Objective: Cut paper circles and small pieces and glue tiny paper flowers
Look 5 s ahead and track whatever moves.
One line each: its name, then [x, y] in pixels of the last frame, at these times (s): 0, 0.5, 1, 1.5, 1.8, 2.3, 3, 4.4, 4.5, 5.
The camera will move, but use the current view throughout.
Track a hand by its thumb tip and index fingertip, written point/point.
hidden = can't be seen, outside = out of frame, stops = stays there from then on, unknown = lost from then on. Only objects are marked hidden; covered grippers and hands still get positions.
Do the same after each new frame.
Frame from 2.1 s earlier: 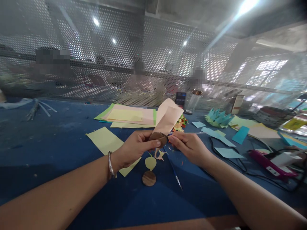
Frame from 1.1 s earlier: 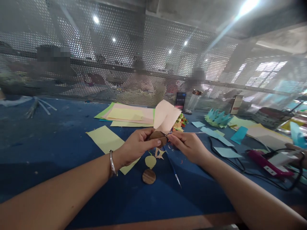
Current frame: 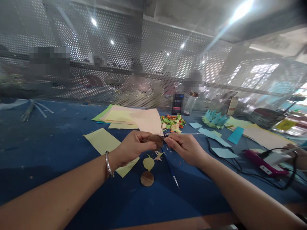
pale pink paper sheet: [149, 121] [144, 123] [141, 124] stops
pale pink paper circle: [155, 141] [154, 145] [155, 146] [155, 147] [155, 146] [156, 144] [156, 145] [156, 142] stops
left hand: [159, 148]/[165, 144] [156, 151]/[162, 151] [155, 153]/[162, 153] [156, 154]/[162, 153] [159, 152]/[164, 151] [160, 150]/[164, 149] [157, 152]/[165, 149] [158, 150]/[162, 148] stops

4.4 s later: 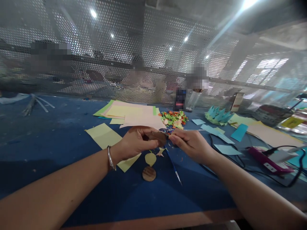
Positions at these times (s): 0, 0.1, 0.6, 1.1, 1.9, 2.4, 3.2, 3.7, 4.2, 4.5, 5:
pale pink paper sheet: [141, 118] [142, 118] [141, 118] [142, 120] [142, 121] [141, 122] stops
small scissors: [167, 134] [168, 134] [167, 135] [167, 137] [168, 136] [173, 137] [175, 137] [172, 138] [171, 139] [171, 139] [176, 136]
pale pink paper circle: [159, 137] [159, 137] [159, 138] [158, 140] [159, 141] [159, 144] [162, 139] [162, 137] [161, 139] stops
left hand: [160, 146]/[165, 143] [161, 146]/[165, 143] [161, 145]/[166, 143] [159, 147]/[164, 145] [158, 149]/[163, 146] [164, 152]/[164, 145] [166, 143]/[168, 147] [163, 137]/[168, 141] [158, 130]/[167, 137] [162, 134]/[168, 139] [167, 144]/[169, 148]
right hand: [170, 137]/[180, 147] [169, 137]/[179, 147] [170, 137]/[177, 148] [169, 138]/[180, 147] [166, 140]/[173, 142] [166, 142]/[168, 140] [166, 141]/[167, 137] [164, 145]/[165, 132] [162, 148]/[162, 131] [163, 147]/[163, 131] [167, 139]/[167, 137]

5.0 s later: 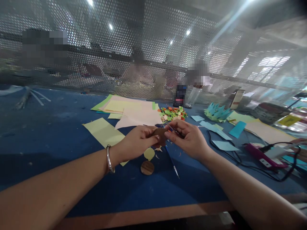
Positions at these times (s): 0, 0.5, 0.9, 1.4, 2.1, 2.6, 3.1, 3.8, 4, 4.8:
pale pink paper sheet: [139, 118] [138, 115] [138, 115] [138, 116] [138, 116] [138, 115] [138, 116] [138, 115] [138, 115] [137, 124]
pale pink paper circle: [160, 135] [160, 131] [159, 131] [159, 135] [160, 135] [161, 132] [161, 135] [161, 136] [160, 136] [161, 160]
left hand: [165, 138]/[167, 142] [164, 130]/[165, 134] [163, 130]/[163, 134] [163, 135]/[165, 138] [165, 135]/[164, 141] [163, 134]/[165, 136] [163, 136]/[166, 140] [163, 139]/[160, 144] [164, 139]/[158, 145] [164, 156]/[167, 146]
right hand: [165, 134]/[165, 131] [167, 129]/[167, 128] [166, 136]/[163, 123] [164, 143]/[160, 127] [165, 140]/[164, 125] [168, 131]/[171, 139] [169, 133]/[172, 142] [169, 134]/[174, 143] [169, 134]/[175, 143] [169, 129]/[178, 136]

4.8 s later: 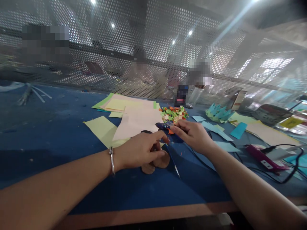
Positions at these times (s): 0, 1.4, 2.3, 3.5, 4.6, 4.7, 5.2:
small scissors: [177, 125] [169, 139] [170, 141] hidden hidden hidden [167, 140]
pale pink paper circle: [162, 159] [161, 159] [159, 143] [156, 130] [160, 132] stops
left hand: [166, 155]/[169, 145] [161, 161]/[161, 154] [164, 141]/[166, 138] [163, 124]/[159, 129] [167, 131]/[165, 136] stops
right hand: [171, 128]/[179, 135] [170, 141]/[180, 147] [169, 142]/[178, 147] [165, 136]/[162, 140] [166, 131]/[168, 135] stops

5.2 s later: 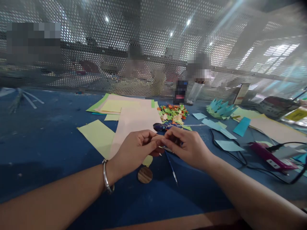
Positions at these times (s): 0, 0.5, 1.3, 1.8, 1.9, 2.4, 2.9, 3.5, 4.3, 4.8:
pale pink paper circle: [158, 140] [158, 142] [159, 140] [160, 139] [160, 140] [159, 147] [159, 145] [158, 147] [153, 141] [155, 144]
left hand: [165, 141]/[165, 143] [164, 140]/[164, 144] [163, 142]/[157, 150] [163, 140]/[159, 148] [163, 140]/[159, 147] [157, 152]/[152, 155] [153, 151]/[152, 152] [157, 149]/[156, 149] [159, 139]/[152, 139] [160, 139]/[159, 142]
right hand: [164, 140]/[167, 144] [165, 141]/[166, 140] [162, 145]/[164, 147] [166, 145]/[169, 149] [166, 144]/[169, 149] [165, 152]/[167, 155] [167, 148]/[170, 153] [164, 151]/[167, 153] [163, 148]/[157, 143] [162, 145]/[160, 144]

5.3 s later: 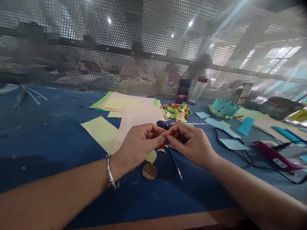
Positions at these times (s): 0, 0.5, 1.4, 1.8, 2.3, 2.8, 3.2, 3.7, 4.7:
pale pink paper circle: [165, 135] [165, 135] [166, 138] [167, 139] [167, 141] [167, 153] [166, 157] [163, 156] [163, 156]
yellow paper circle: [151, 157] [151, 157] [151, 157] [151, 157] [151, 157] [152, 156] [153, 157] [158, 135] [165, 135]
left hand: [172, 139]/[169, 136] [172, 137]/[168, 137] [173, 140]/[170, 140] [171, 142]/[170, 145] [174, 143]/[168, 151] [154, 153]/[152, 152] [156, 157]/[153, 156] [169, 139]/[159, 135] [169, 134]/[171, 135]
right hand: [168, 138]/[168, 138] [168, 138]/[169, 137] [170, 138]/[170, 138] [168, 139]/[170, 139] [168, 140]/[171, 140] [168, 152]/[172, 153] [173, 154]/[171, 156] [168, 144]/[167, 143] [171, 139]/[172, 140]

